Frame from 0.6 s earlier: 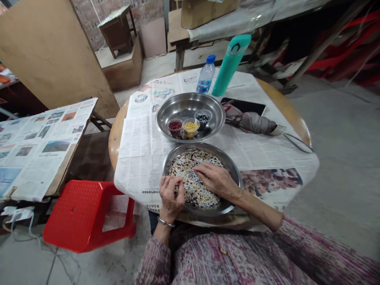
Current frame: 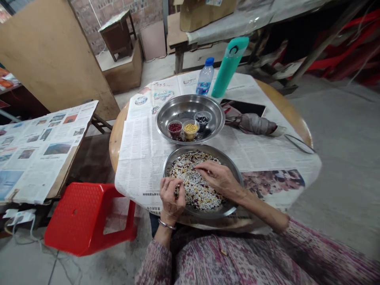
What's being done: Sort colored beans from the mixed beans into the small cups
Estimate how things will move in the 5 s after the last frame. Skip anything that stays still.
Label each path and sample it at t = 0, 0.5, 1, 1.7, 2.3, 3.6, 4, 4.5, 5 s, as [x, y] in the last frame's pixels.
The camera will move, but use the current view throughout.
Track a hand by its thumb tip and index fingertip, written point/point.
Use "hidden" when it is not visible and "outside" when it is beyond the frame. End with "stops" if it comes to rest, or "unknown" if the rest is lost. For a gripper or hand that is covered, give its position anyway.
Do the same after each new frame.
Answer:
red beans: [194, 168] [196, 135] [182, 122] [170, 129] [170, 128] hidden hidden hidden hidden
right hand: [199, 169]/[194, 170] [198, 138]/[194, 138] [184, 123]/[182, 124] [174, 128]/[171, 130] [172, 127]/[171, 128] [188, 167]/[187, 169] [187, 173]/[185, 175] [190, 172]/[189, 174] [181, 185]/[178, 182]

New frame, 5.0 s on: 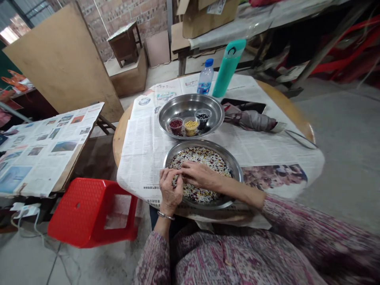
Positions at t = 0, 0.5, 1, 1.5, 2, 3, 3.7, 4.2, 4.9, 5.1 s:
left hand: [179, 175]/[183, 174] [180, 174]/[183, 174] [180, 175]/[183, 175] [180, 175]/[183, 175] [186, 181]/[187, 169] [205, 162]/[213, 159] [217, 176]/[223, 164] [192, 171]/[197, 171] [187, 173]/[192, 172] [185, 171]/[192, 170]
right hand: [181, 179]/[178, 176] [195, 161]/[192, 158] [191, 166]/[188, 167] [201, 184]/[198, 186] [205, 173]/[200, 169] [223, 170]/[210, 162] [225, 167]/[216, 157] [217, 169]/[211, 164] [211, 171]/[207, 170] [211, 171]/[207, 169]

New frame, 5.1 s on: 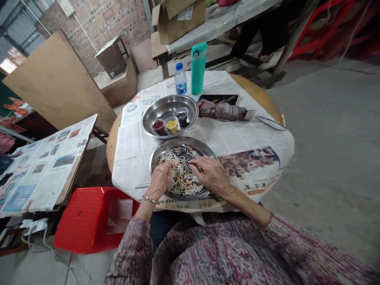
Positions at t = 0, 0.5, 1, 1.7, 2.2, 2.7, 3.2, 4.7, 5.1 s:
left hand: [171, 168]/[176, 167] [197, 186]/[199, 177] [181, 165]/[181, 158] [176, 172]/[187, 171] [179, 172]/[185, 173] [179, 173]/[185, 173] [179, 174]/[185, 174] [168, 170]/[178, 168] [168, 169]/[176, 167]
right hand: [191, 165]/[189, 164] [195, 165]/[189, 162] [192, 164]/[188, 161] [191, 165]/[188, 164] [191, 166]/[188, 166] [191, 168]/[189, 168] [191, 168]/[188, 168] [183, 190]/[177, 189] [186, 163]/[183, 163]

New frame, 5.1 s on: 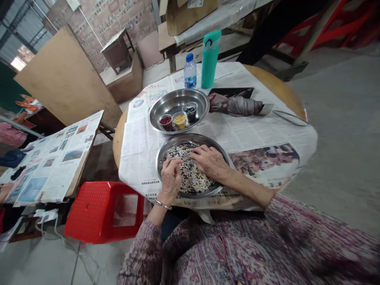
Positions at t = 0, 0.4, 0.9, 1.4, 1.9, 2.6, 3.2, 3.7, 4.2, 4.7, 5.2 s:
left hand: [176, 165]/[184, 163] [188, 188]/[185, 181] [186, 166]/[192, 164] [184, 161]/[189, 161] [200, 173]/[201, 168] [182, 170]/[185, 170] [181, 171]/[186, 171] [183, 171]/[185, 171] [178, 168]/[184, 166] [180, 171]/[185, 170] [180, 171]/[186, 170]
right hand: [194, 159]/[190, 159] [193, 169]/[189, 164] [202, 163]/[192, 162] [199, 162]/[194, 160] [205, 160]/[194, 155] [201, 160]/[194, 160] [200, 163]/[195, 164] [198, 165]/[195, 165] [196, 166]/[194, 167] [189, 162]/[186, 163] [193, 168]/[186, 169]

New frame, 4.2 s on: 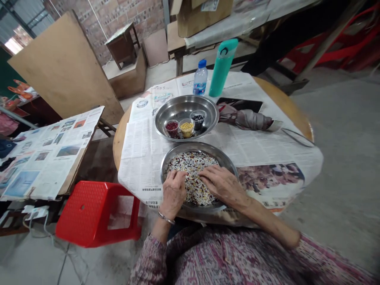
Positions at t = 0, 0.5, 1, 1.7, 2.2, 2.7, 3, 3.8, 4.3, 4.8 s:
small bean: hidden hidden hidden hidden hidden [186, 176] [185, 176] [193, 125] hidden hidden
yellow bean: hidden hidden hidden hidden hidden hidden hidden [187, 176] [187, 176] [187, 163]
left hand: [183, 177]/[189, 176] [184, 180]/[190, 179] [184, 180]/[191, 180] [187, 181]/[190, 178] [188, 179]/[192, 178] [187, 179]/[188, 171] [187, 179]/[181, 167] [186, 179]/[189, 178] [183, 178]/[189, 177] [181, 164]/[189, 164]
right hand: [202, 177]/[199, 176] [194, 171]/[190, 172] [197, 178]/[190, 178] [195, 172]/[190, 173] [193, 172]/[190, 174] [188, 174]/[186, 176] [184, 174]/[184, 177] [193, 125]/[190, 127] [198, 140]/[192, 139] [199, 187]/[191, 184]

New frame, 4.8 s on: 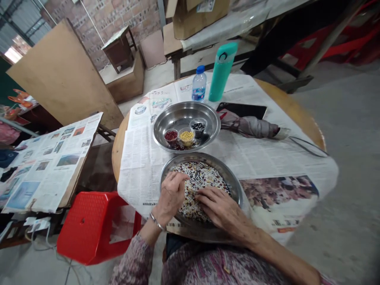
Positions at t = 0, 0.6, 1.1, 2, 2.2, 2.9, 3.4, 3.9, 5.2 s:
yellow bean: [189, 178] [183, 142] hidden hidden hidden hidden hidden hidden hidden
left hand: [182, 179]/[191, 180] [180, 143]/[184, 143] [190, 198]/[193, 191] [196, 193]/[196, 186] [199, 198]/[202, 197] [196, 205]/[198, 206] [189, 200]/[195, 192] [193, 208]/[197, 205] [189, 209]/[192, 206]
right hand: [203, 203]/[194, 199] [204, 200]/[197, 198] [203, 201]/[198, 198] [208, 198]/[202, 196] [211, 198]/[203, 193] [206, 202]/[200, 191] [210, 199]/[200, 198] [206, 200]/[200, 201] [181, 189]/[180, 184]

